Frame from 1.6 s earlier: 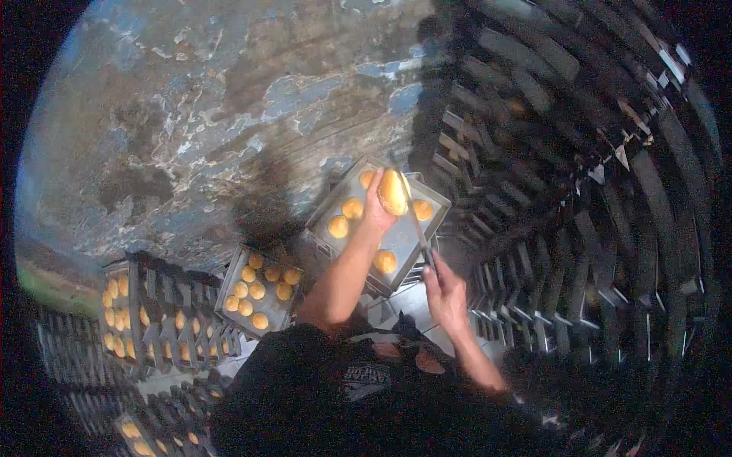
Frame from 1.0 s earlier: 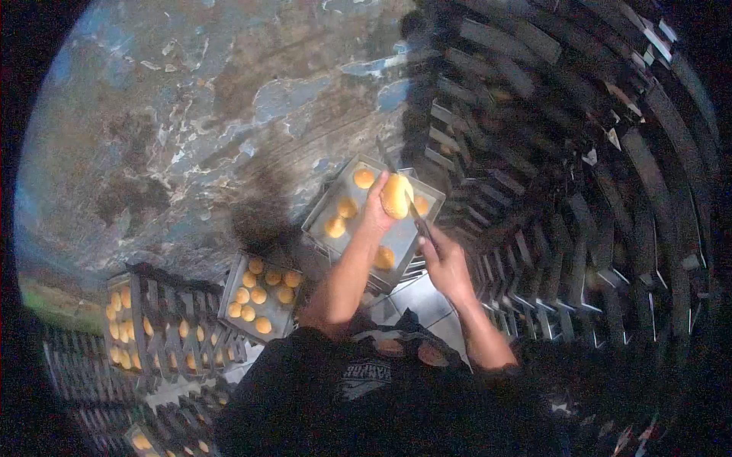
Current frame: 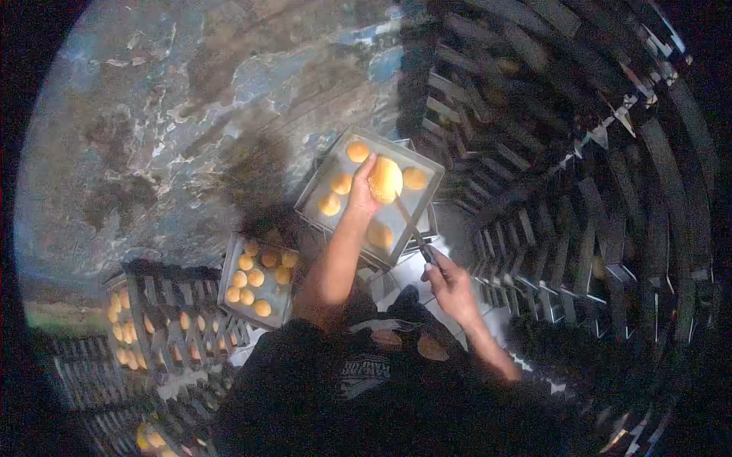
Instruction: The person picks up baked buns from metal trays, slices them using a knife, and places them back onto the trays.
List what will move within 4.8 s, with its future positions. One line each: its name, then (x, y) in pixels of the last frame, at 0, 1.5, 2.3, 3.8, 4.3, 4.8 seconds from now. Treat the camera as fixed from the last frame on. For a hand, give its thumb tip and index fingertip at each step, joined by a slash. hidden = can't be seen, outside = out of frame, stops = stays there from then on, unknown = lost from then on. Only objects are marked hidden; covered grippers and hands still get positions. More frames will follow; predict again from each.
long knife with black handle: (409, 222) (445, 273) (396, 183) (398, 217) (398, 205) (403, 194)
golden bun: (385, 179) (398, 208) stops
golden bun: (415, 178) (417, 178) (365, 153) (371, 167) (379, 175) (396, 186)
left hand: (372, 154)/(386, 156) (426, 172)/(412, 171) (341, 135)/(366, 137) (353, 142)/(365, 146) (357, 146)/(375, 153) (369, 153)/(395, 163)
right hand: (429, 266)/(429, 247) (447, 305)/(444, 312) (415, 239)/(419, 220) (416, 269)/(419, 247) (417, 262)/(419, 245) (418, 240)/(420, 222)

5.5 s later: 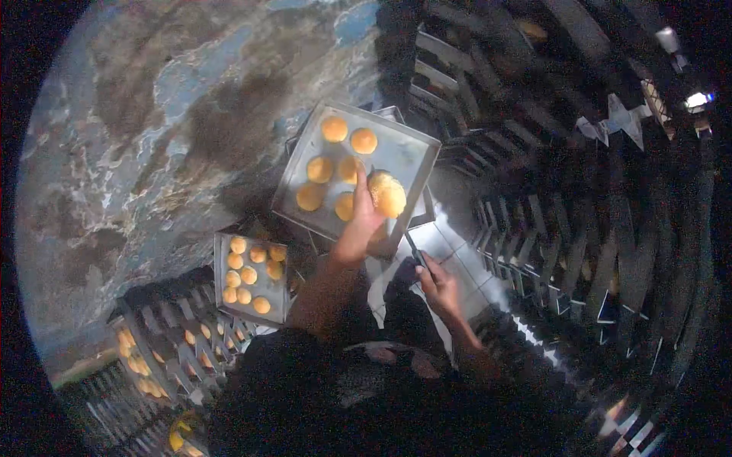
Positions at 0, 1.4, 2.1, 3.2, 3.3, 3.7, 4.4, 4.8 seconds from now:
long knife with black handle: (407, 235) (431, 223) (375, 248) (386, 282) (396, 277) (391, 284) (381, 226) (369, 193)
golden bun: (388, 195) (404, 155) stops
golden bun: (363, 141) (379, 139) (319, 171) (344, 203) (366, 214) (358, 208) (378, 203) (377, 195)
left hand: (356, 165)/(385, 171) (375, 135)/(372, 131) (279, 149)/(309, 155) (301, 174)/(332, 176) (330, 188)/(361, 189) (316, 184)/(349, 184) (338, 176)/(374, 179) (343, 176)/(371, 175)
right hand: (421, 267)/(422, 251) (438, 273)/(438, 261) (407, 319)/(412, 289) (411, 340)/(417, 309) (412, 334)/(418, 302) (415, 343)/(415, 313) (407, 280)/(406, 256) (390, 239)/(388, 225)

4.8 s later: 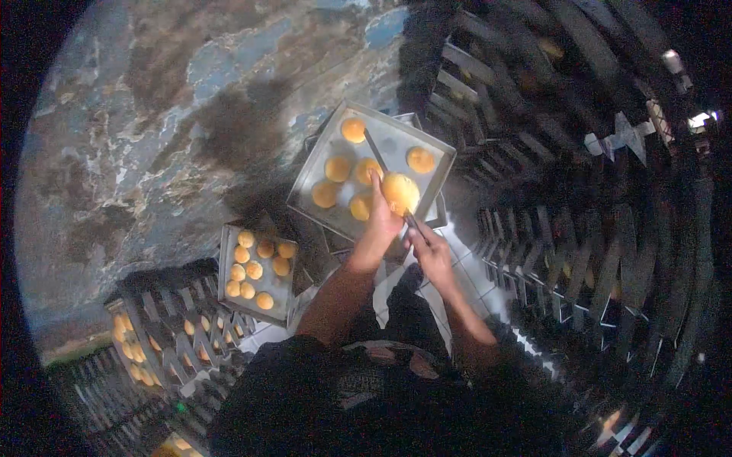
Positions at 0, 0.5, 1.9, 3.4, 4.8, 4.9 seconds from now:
long knife with black handle: (395, 189) (426, 268) (379, 240) (406, 235) (373, 218) (378, 225)
golden bun: (399, 193) (391, 143) stops
golden bun: (353, 130) (353, 130) (335, 161) (389, 195) (370, 190) (367, 177)
left hand: (370, 171)/(396, 173) (350, 131)/(355, 139) (287, 151)/(324, 155) (345, 176)/(392, 185) (332, 172)/(363, 169) (331, 160)/(360, 156)
right hand: (413, 233)/(410, 221) (442, 311)/(437, 313) (414, 309)/(418, 280) (431, 295)/(425, 271) (391, 253)/(386, 244) (402, 273)/(395, 271)

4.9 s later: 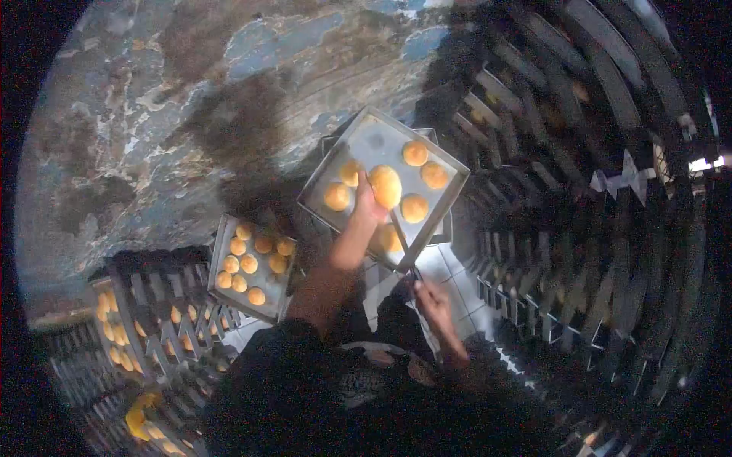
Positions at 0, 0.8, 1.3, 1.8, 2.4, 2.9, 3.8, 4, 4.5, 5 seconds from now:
long knife with black handle: (400, 235) (433, 282) (389, 264) (341, 285) (370, 276) (437, 268) (356, 265) (358, 269) (383, 275) (413, 285)
golden bun: (413, 208) (413, 208) (335, 237) (275, 253) (268, 259) stops
golden bun: (433, 175) (435, 174) (330, 188) (258, 226) (252, 231) stops
golden bun: (414, 153) (416, 152) (298, 185) (237, 236) stops
golden bun: (385, 186) (379, 138) (260, 191) (217, 251) stops
golden bun: hidden hidden (416, 204) (416, 204) (352, 225) (367, 233) (316, 214) (321, 214) (349, 224) (384, 237)
golden bun: hidden hidden (402, 177) (402, 177) (361, 200) (353, 203) stops
golden bun: hidden hidden (433, 207) (433, 207) (400, 222) stops
square metal baking tray: (383, 186) (383, 188) (296, 242) (251, 270) stops
square metal baking tray: hidden hidden (408, 178) (408, 178) (386, 188) stops
left hand: (358, 165)/(386, 165) (356, 226)/(357, 227) (301, 302)/(297, 297) (272, 306)/(267, 305) (341, 237)/(336, 230) (374, 225)/(367, 227) (281, 184)/(319, 186) (286, 182)/(319, 184) (312, 186)/(349, 194) (358, 193)/(386, 204)
right hand: (420, 284)/(412, 282) (451, 325)/(447, 329) (425, 298)/(425, 286) (368, 308)/(375, 310) (390, 307)/(393, 304) (461, 300)/(458, 303) (388, 334)/(387, 308) (385, 339)/(387, 313) (403, 339)/(404, 315) (429, 337)/(422, 320)

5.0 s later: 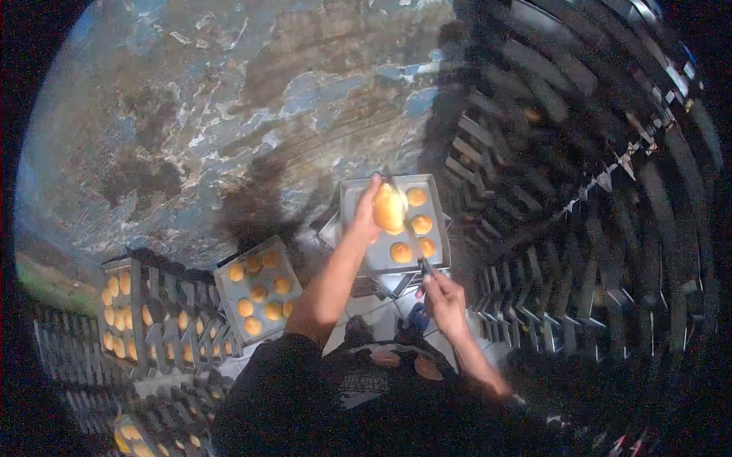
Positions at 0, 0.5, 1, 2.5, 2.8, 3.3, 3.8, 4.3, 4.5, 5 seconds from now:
long knife with black handle: (411, 231) (411, 217) (401, 224) (416, 248) (396, 212) (400, 219) (405, 214) (404, 233) (410, 212) (406, 230)
golden bun: (390, 208) (406, 221) (398, 226) (374, 262) stops
golden bun: (365, 232) (365, 232) (365, 232) (374, 223) (368, 201) (373, 190) (390, 207) (382, 204) (401, 222) (393, 222)
left hand: (373, 175)/(391, 188) (385, 193)/(406, 200) (372, 200)/(397, 205) (372, 217)/(370, 214) (344, 189)/(363, 185) (350, 173)/(372, 176) (368, 188)/(386, 190) (364, 186)/(377, 187) (393, 203)/(403, 203) (384, 198)/(391, 198)
right hand: (426, 273)/(420, 266) (434, 263)/(427, 273) (421, 259)/(415, 253) (430, 283)/(426, 291) (414, 260)/(409, 253) (419, 276)/(417, 261) (420, 270)/(420, 254) (425, 287)/(420, 274) (429, 269)/(423, 263) (426, 274)/(420, 280)

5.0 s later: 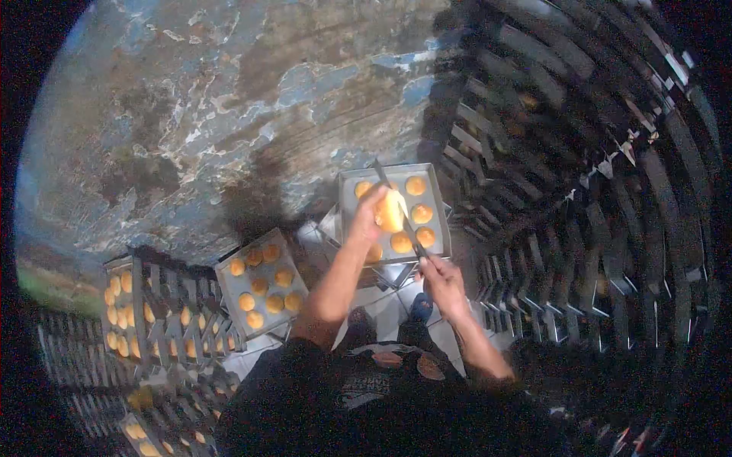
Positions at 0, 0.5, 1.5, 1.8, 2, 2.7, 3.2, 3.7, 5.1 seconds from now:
long knife with black handle: (403, 217) (398, 237) (400, 270) (428, 294) (434, 281) (416, 200) (410, 200) (425, 200) (416, 219)
golden bun: (391, 210) (377, 211) (366, 225) stops
golden bun: (400, 242) (400, 242) (400, 242) (400, 242) (401, 242) (388, 194) (385, 175) (408, 195) (412, 211)
left hand: (381, 186)/(388, 186) (365, 186)/(376, 188) (349, 207)/(365, 210) (377, 220)/(373, 220) (407, 236)/(393, 230) (364, 181)/(385, 179) (361, 159)/(382, 161) (394, 172)/(406, 171) (401, 190)/(409, 190)
right hand: (424, 262)/(418, 268) (419, 270)/(413, 276) (420, 296)/(417, 297) (445, 326)/(442, 326) (446, 310)/(444, 316) (436, 250)/(429, 243) (430, 258)/(428, 243) (439, 254)/(435, 242) (431, 251)/(426, 249)

